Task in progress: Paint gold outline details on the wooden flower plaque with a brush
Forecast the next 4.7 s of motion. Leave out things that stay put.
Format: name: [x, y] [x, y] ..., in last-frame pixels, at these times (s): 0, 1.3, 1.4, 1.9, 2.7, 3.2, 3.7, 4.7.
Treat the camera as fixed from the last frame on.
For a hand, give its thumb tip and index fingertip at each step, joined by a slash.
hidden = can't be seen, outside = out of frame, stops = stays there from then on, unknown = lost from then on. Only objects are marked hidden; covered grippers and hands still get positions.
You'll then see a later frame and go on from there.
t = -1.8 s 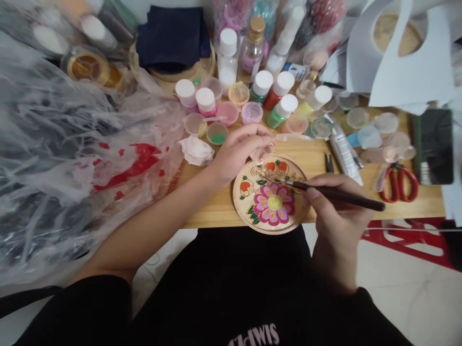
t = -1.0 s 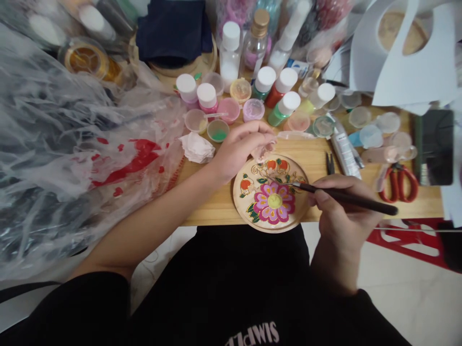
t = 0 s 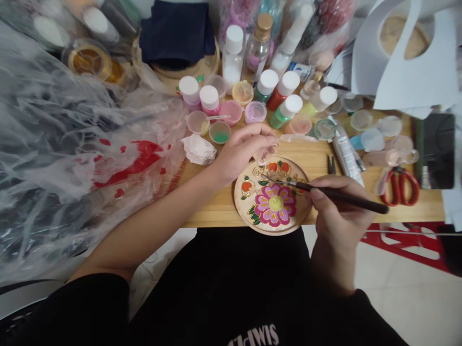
dark-handled palette knife: [327, 192] [366, 187] [364, 185] [333, 172] [333, 164] [356, 195] [351, 197] [358, 202]
right hand: [309, 188]/[312, 186] [359, 179]/[355, 181] [356, 177]/[353, 176] [312, 167]/[314, 163] [334, 157]/[325, 162] [355, 185]/[351, 190] [340, 187]/[339, 190] [335, 189]/[336, 192]

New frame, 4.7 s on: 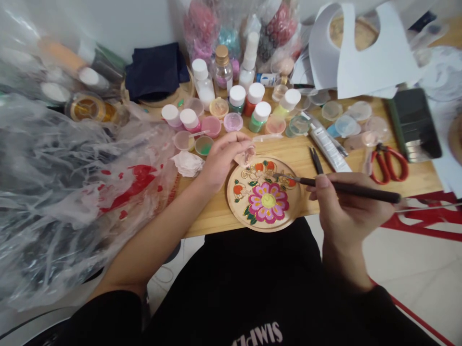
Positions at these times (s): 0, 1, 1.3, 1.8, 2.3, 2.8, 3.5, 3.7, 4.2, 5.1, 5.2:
dark-handled palette knife: [336, 186] [329, 187] [330, 187] [330, 187] [329, 187] [331, 187] [328, 189] [330, 187] [321, 179] [312, 160] [323, 166]
right hand: [314, 178]/[316, 181] [308, 178]/[311, 182] [309, 178]/[312, 182] [309, 179]/[312, 183] [307, 179]/[311, 183] [309, 178]/[311, 183] [306, 180]/[309, 183] [309, 178]/[311, 184] [305, 173]/[309, 169] [310, 155]/[309, 159] [322, 158]/[321, 163]

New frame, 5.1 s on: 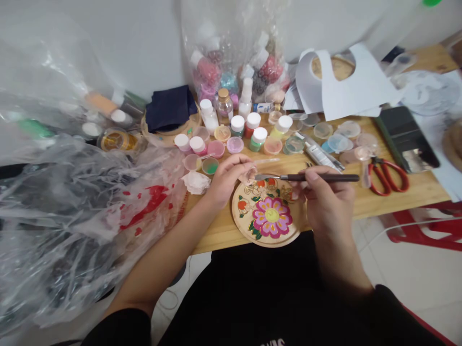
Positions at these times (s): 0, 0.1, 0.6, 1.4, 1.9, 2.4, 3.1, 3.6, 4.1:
dark-handled palette knife: [307, 177] [318, 181] [331, 196] [329, 208] [325, 207] [320, 213] [325, 214] [339, 203] [316, 220]
right hand: [305, 172]/[304, 176] [315, 174]/[316, 179] [317, 187]/[319, 191] [305, 201]/[307, 202] [304, 201]/[305, 202] [301, 208]/[300, 209] [303, 209]/[304, 207] [320, 200]/[323, 195] [306, 221]/[303, 211]

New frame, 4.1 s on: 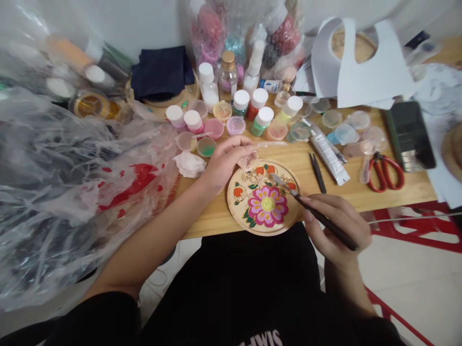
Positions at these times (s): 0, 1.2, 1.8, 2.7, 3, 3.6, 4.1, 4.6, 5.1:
dark-handled palette knife: [315, 211] [345, 191] [303, 166] [301, 158] [305, 161] [297, 170] [297, 160] [300, 160] [289, 156]
right hand: [303, 212]/[304, 201] [348, 187]/[343, 184] [288, 162]/[287, 163] [304, 149]/[298, 158] [302, 153]/[297, 158] [283, 168]/[281, 166] [288, 155]/[285, 159] [295, 153]/[291, 158] [288, 147]/[283, 156]

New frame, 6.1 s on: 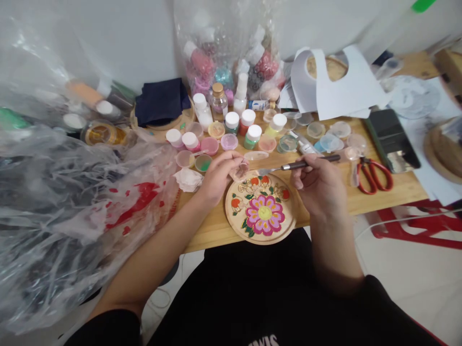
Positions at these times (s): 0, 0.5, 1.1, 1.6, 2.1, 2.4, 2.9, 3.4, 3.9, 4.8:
dark-handled palette knife: [300, 164] [295, 165] [325, 185] [320, 193] [324, 193] [325, 192] [321, 190] [316, 186] [314, 184] [314, 183]
right hand: [303, 154]/[305, 166] [299, 156]/[296, 163] [320, 179]/[320, 181] [309, 189]/[309, 187] [314, 188]/[314, 187] [319, 186]/[319, 187] [315, 183]/[315, 187] [311, 180]/[312, 184] [308, 182]/[307, 182] [309, 181]/[307, 181]

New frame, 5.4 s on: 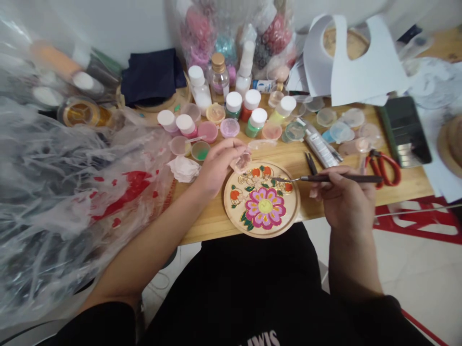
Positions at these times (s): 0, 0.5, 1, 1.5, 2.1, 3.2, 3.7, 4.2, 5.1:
dark-handled palette knife: [327, 178] [336, 187] [339, 191] [328, 193] [332, 196] [321, 202] [337, 202] [329, 191] [320, 186]
small clear cup of pinkish pigment: [241, 161] [248, 158] [248, 155] [248, 153] [248, 153] [245, 156] stops
left hand: [245, 148]/[243, 153] [251, 146]/[250, 148] [248, 144]/[254, 145] stops
right hand: [327, 172]/[325, 174] [327, 184]/[325, 181] [327, 186]/[323, 186] [314, 188]/[311, 186] [323, 192]/[320, 188] [317, 207]/[304, 206] [323, 205]/[316, 201] [323, 188]/[320, 186] [321, 178]/[317, 180]

